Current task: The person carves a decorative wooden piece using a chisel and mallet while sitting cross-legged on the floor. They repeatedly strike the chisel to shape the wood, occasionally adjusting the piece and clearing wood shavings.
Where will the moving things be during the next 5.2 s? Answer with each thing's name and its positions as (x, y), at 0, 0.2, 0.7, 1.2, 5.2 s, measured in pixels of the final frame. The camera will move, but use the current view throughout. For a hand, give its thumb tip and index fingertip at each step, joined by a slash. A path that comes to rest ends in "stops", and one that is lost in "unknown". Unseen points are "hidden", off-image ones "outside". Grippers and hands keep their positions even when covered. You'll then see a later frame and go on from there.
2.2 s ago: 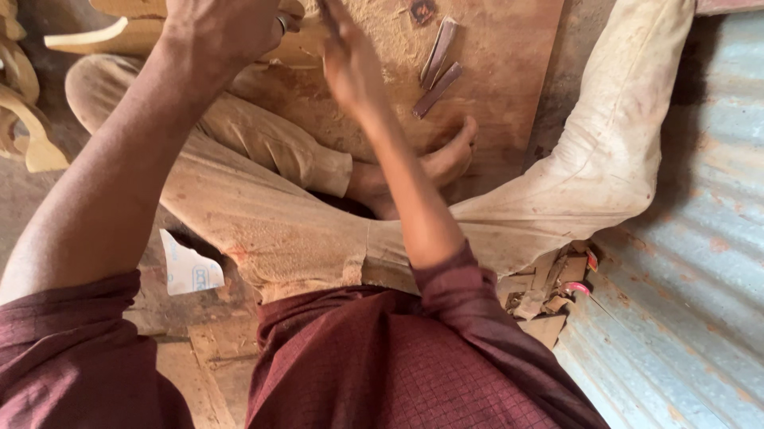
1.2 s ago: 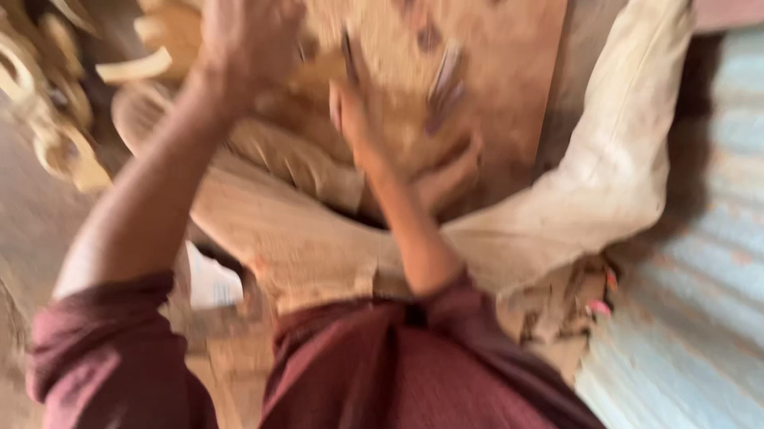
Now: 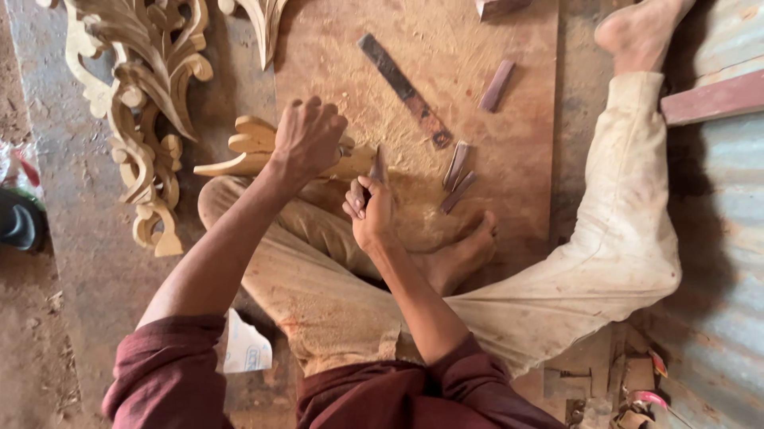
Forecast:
carved wooden leaf ornament: (277, 153) (274, 151) (261, 153) stops
sandpaper-wrapped stick: (375, 170) (376, 154) (372, 144) (368, 165) (372, 152)
left hand: (340, 146)/(334, 133) (342, 140)/(332, 131) (326, 139)/(323, 133) (320, 131)/(325, 129) (315, 139)/(319, 134)
right hand: (364, 170)/(380, 139) (360, 167)/(372, 134) (361, 168)/(366, 165) (357, 172)/(366, 143) (362, 171)/(370, 146)

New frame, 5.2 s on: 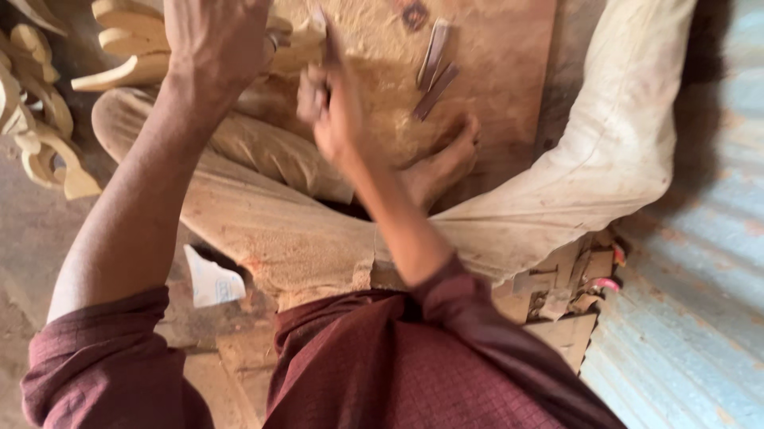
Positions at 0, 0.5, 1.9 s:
sandpaper-wrapped stick: (322, 38) (321, 22) (326, 66)

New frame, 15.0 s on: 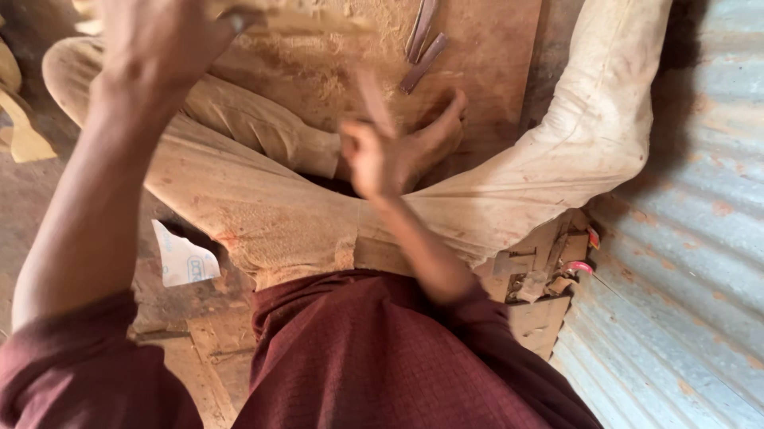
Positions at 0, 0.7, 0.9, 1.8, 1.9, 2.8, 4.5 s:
carved wooden leaf ornament: hidden (296, 146) (261, 120) outside outside (250, 14) hidden
sandpaper-wrapped stick: (374, 101) (517, 119) (539, 122) (499, 178) (478, 138) (361, 24) (326, 32)
right hand: (352, 125)/(358, 124) (490, 138)/(538, 95) (507, 136)/(567, 92) (473, 194)/(531, 137) (450, 155)/(488, 99) (370, 31)/(361, 2) (331, 32)/(325, 41)

